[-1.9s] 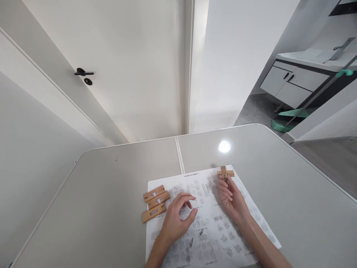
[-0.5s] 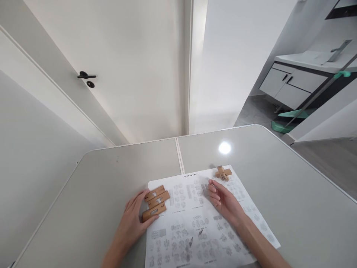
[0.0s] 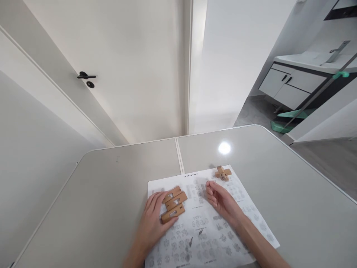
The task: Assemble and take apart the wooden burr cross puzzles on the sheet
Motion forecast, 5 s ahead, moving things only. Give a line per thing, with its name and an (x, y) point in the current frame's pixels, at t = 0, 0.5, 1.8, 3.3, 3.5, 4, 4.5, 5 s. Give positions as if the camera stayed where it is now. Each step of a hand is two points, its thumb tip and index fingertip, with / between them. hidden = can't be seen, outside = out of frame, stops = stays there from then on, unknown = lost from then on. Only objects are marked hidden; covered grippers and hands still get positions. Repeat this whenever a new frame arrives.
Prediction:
flat notched wooden slat: (172, 194) (183, 194) (178, 190) (191, 199) (188, 202) (183, 225) (193, 229) (190, 218)
flat notched wooden slat: (176, 201) (186, 202) (188, 203) hidden hidden hidden hidden hidden
flat wooden slat with closed slot: (173, 213) (186, 217) (188, 220) (198, 188) (191, 192) (185, 216) (187, 234) (185, 225)
left hand: (172, 215)/(168, 193) (181, 208)/(179, 194) (175, 193)/(175, 197) (190, 202)/(189, 211) (185, 208)/(186, 218) (180, 230)/(178, 243) (192, 239)/(192, 252) (190, 236)/(191, 249)
right hand: (210, 183)/(209, 187) (193, 211)/(193, 212) (193, 225)/(191, 216) (204, 197)/(194, 186) (198, 203)/(189, 186) (195, 228)/(182, 203) (198, 249)/(183, 223) (192, 241)/(180, 218)

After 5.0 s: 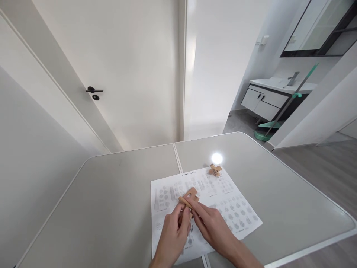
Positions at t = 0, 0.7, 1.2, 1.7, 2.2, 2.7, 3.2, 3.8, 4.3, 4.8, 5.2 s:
flat notched wooden slat: (190, 197) (157, 202) (156, 195) (167, 194) (185, 193) (191, 201) (197, 201) (195, 201) (192, 193) (205, 192) (230, 182)
flat notched wooden slat: hidden (182, 199) (185, 201) (194, 204) (200, 194) (195, 194) (196, 194) (193, 197) (189, 193) (204, 191) (229, 182)
flat wooden slat with closed slot: (186, 202) (158, 202) (156, 192) (166, 192) (184, 190) (185, 194) (191, 193) (192, 197) (192, 193) (205, 192) (230, 182)
left hand: (191, 209)/(192, 223) (156, 206)/(164, 215) (156, 198)/(164, 200) (167, 199)/(173, 201) (185, 198)/(189, 202) (190, 203)/(194, 209) (192, 205)/(196, 208) (190, 208)/(197, 215) (188, 202)/(193, 213) (184, 206)/(186, 220) (164, 209)/(161, 204)
right hand: (193, 215)/(182, 199) (192, 205)/(185, 192) (188, 203)/(188, 206) (193, 207)/(193, 212) (207, 188)/(205, 198) (203, 191)/(197, 195) (205, 194)/(200, 200) (199, 198)/(198, 203) (199, 198)/(197, 206) (214, 196)/(213, 204) (237, 185)/(237, 191)

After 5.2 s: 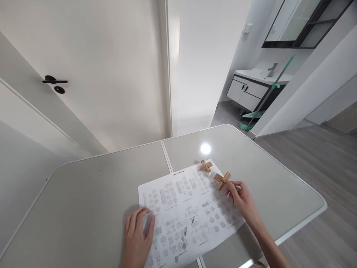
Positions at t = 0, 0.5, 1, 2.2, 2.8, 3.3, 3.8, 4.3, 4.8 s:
small wooden burr puzzle: (206, 166) (206, 166) (206, 166) (206, 166) (204, 165) (177, 185) (177, 191) stops
left hand: (154, 219)/(151, 213) (149, 219)/(143, 207) (148, 218)/(144, 206) (149, 218)/(143, 205) (149, 219)/(144, 207) (178, 189)/(177, 180) (175, 197)/(180, 185) (181, 197)/(175, 181) (180, 197)/(175, 182)
right hand: (229, 183)/(229, 187) (224, 191)/(230, 192) (218, 211)/(217, 211) (197, 198)/(197, 202) (203, 164)/(201, 173) (179, 189)/(181, 197) (180, 196)/(178, 205) (179, 195)/(181, 199) (180, 192)/(178, 188)

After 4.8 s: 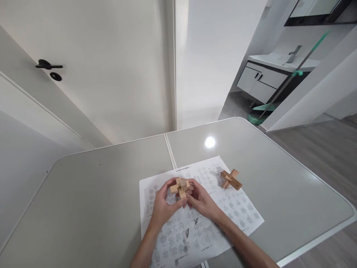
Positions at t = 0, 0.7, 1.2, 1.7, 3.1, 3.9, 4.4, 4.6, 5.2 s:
flat notched wooden slat: (230, 179) (230, 179) (230, 179) (230, 179) (230, 179) (230, 179) (231, 179) (228, 178) (181, 187)
flat notched wooden slat: (233, 180) (233, 180) (233, 180) (233, 180) (233, 180) (233, 180) (231, 180) (228, 178) (182, 190)
flat wooden slat with closed slot: (230, 179) (230, 179) (230, 179) (230, 179) (230, 179) (230, 179) (231, 179) (228, 178) (182, 187)
small wooden burr puzzle: (181, 188) (192, 178) (184, 185) (185, 190) (163, 180) (157, 188) (147, 186) stops
small notched wooden block: hidden (164, 183) (160, 180) (160, 180) (160, 180) (155, 187) (147, 186) stops
small notched wooden block: hidden (185, 179) (179, 189) (175, 190) (151, 192) (151, 191) (143, 189) stops
left hand: (184, 197)/(178, 180) (169, 189)/(164, 177) (172, 190)/(170, 185) (176, 191)/(179, 195) (153, 199)/(149, 198) (163, 193)/(155, 176) (154, 189)/(147, 176) (153, 190)/(146, 178) (188, 201)/(178, 175)
right hand: (184, 193)/(182, 187) (194, 178)/(190, 178) (186, 187)/(183, 179) (189, 195)/(179, 182) (165, 183)/(165, 184) (209, 205)/(202, 201) (237, 183)/(239, 186) (233, 182)/(236, 191) (192, 187)/(190, 191)

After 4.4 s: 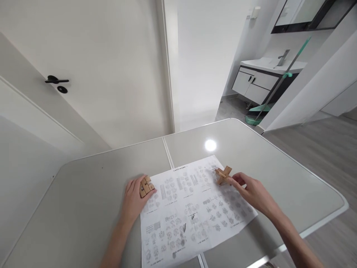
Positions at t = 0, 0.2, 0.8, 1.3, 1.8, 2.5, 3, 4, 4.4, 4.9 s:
flat notched wooden slat: (224, 176) (221, 175) (177, 185) (177, 188) (176, 189) (177, 191) (177, 188) (179, 191) stops
flat notched wooden slat: (224, 176) (221, 175) (179, 188) (178, 190) (175, 188) (176, 190) (174, 190) (175, 192) (173, 195) (170, 194)
flat wooden slat with closed slot: (224, 176) (221, 175) (178, 185) (178, 188) (176, 189) (177, 191) (177, 191) (181, 192) stops
left hand: (153, 189)/(146, 177) (152, 189)/(145, 178) (184, 197)/(175, 174) (182, 200)/(173, 176) (181, 201)/(171, 176) (181, 204)/(172, 176) (182, 201)/(172, 176) (185, 204)/(176, 177) stops
right hand: (229, 179)/(232, 182) (226, 178)/(230, 188) (186, 184)/(186, 189) (184, 185)/(182, 188) (181, 192)/(182, 196) (183, 191)/(184, 196) (188, 181)/(186, 185) (184, 183)/(191, 193) (183, 185)/(190, 195) (183, 185)/(190, 196)

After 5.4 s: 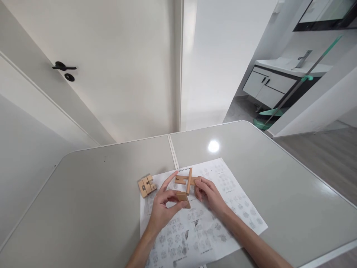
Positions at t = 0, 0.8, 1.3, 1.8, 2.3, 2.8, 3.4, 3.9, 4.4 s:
flat notched wooden slat: (185, 180) (188, 178) (187, 182) (186, 187) (187, 196) (186, 194) (182, 197) (165, 201) (156, 203)
flat notched wooden slat: (178, 196) (166, 186) stops
flat wooden slat with closed slot: (189, 181) (191, 179) (191, 183) (189, 188) (191, 197) (198, 194) (195, 197) (194, 193) (173, 188)
left hand: (186, 199)/(185, 200) (166, 179)/(163, 173) (169, 180)/(166, 187) (181, 184)/(180, 196) (181, 192)/(180, 204) (181, 192)/(179, 204) (175, 196)/(173, 209) (156, 205)/(156, 217) (148, 210)/(154, 218)
right hand: (197, 179)/(201, 192) (199, 179)/(203, 190) (198, 182)/(202, 194) (196, 186)/(200, 198) (200, 202)/(186, 191) (200, 194)/(193, 188) (194, 191)/(189, 191) (192, 187)/(189, 188) (173, 188)/(175, 187)

